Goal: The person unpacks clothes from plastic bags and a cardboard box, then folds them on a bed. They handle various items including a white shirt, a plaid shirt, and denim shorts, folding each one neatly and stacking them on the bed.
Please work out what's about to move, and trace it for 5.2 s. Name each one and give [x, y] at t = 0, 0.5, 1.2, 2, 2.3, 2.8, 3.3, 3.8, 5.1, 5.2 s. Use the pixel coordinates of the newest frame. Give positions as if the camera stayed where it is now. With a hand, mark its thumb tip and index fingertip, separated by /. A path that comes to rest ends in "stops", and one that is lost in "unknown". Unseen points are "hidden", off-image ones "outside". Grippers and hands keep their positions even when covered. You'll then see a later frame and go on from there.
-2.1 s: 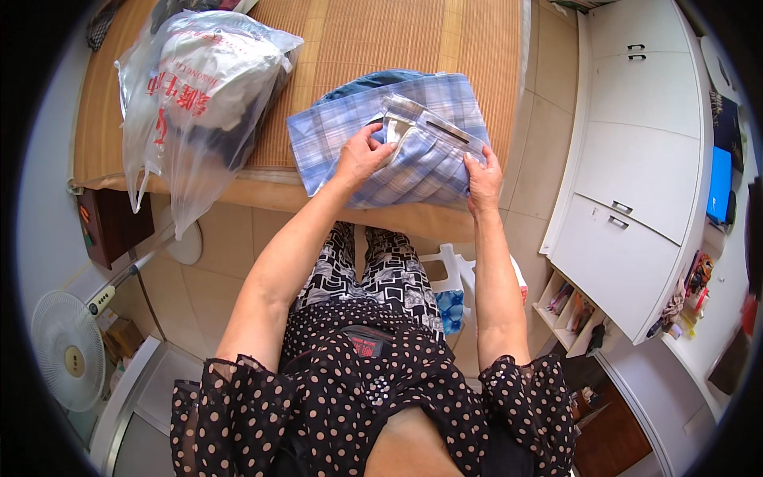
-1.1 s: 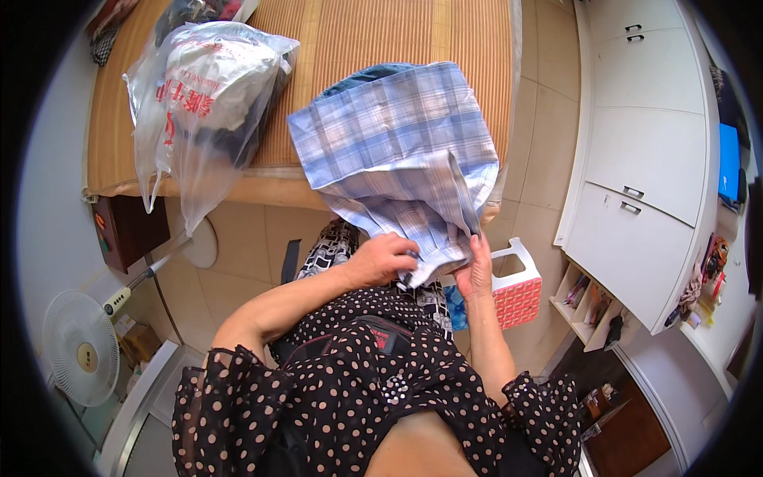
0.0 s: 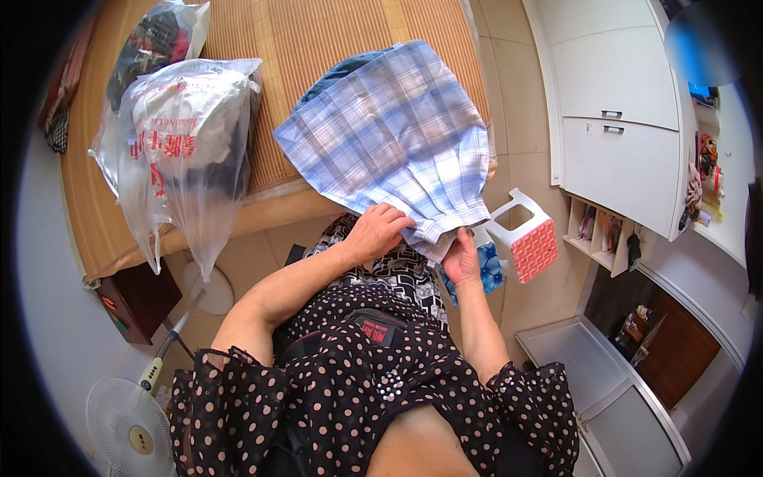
blue plaid pleated skirt: [393, 145] [432, 100] [397, 118] [386, 124] [388, 123] [398, 126] [394, 129] [393, 129] [390, 120] [380, 105]
left hand: [398, 234]/[411, 226] outside [279, 163]/[286, 155] [298, 165]/[296, 165] [294, 164]/[296, 162] [306, 170]/[307, 164] [303, 171]/[302, 165] [301, 176]/[304, 164] [389, 217]/[393, 172] [404, 182]/[398, 145]
right hand: [461, 227]/[453, 212] [560, 178]/[564, 163] [459, 230]/[453, 222] [438, 242]/[441, 232] [450, 237]/[448, 234] [444, 242]/[447, 238] [445, 242]/[450, 232] [449, 239]/[450, 237] [478, 204]/[473, 203] [429, 159]/[436, 147]

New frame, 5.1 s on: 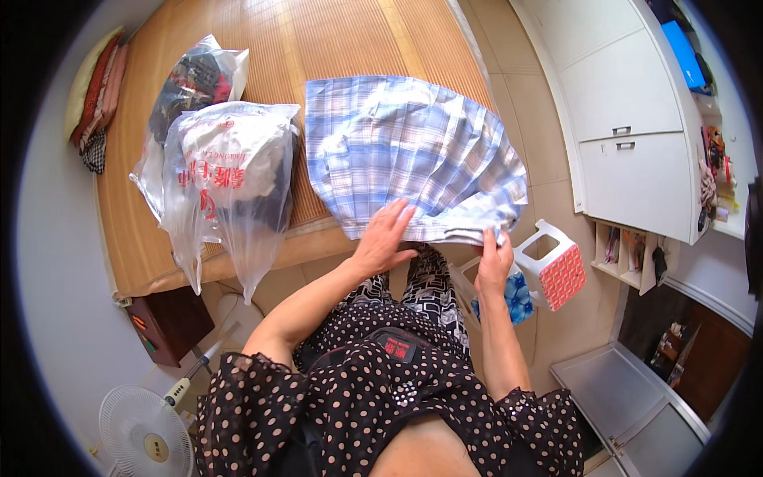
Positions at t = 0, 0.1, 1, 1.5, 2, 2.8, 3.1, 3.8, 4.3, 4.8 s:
blue plaid pleated skirt: [408, 157] [396, 145] [362, 147] [374, 169] [389, 172] [382, 165] [380, 163] [374, 169] [384, 169] [385, 173]
left hand: [411, 246]/[413, 204] [423, 213]/[417, 180] [364, 223]/[368, 217] [315, 228]/[355, 216] [339, 204]/[342, 200] [328, 209]/[331, 208] [329, 209]/[331, 209] [328, 211]/[330, 211] [335, 218]/[332, 217] [336, 221]/[340, 219]
right hand: [491, 229]/[487, 229] [439, 189]/[445, 178] [399, 204]/[393, 209] [418, 219]/[411, 209] [435, 223]/[432, 221] [443, 111]/[441, 96] [440, 136]/[437, 127] [425, 163]/[429, 165] [472, 159]/[474, 163] [424, 233]/[418, 230]

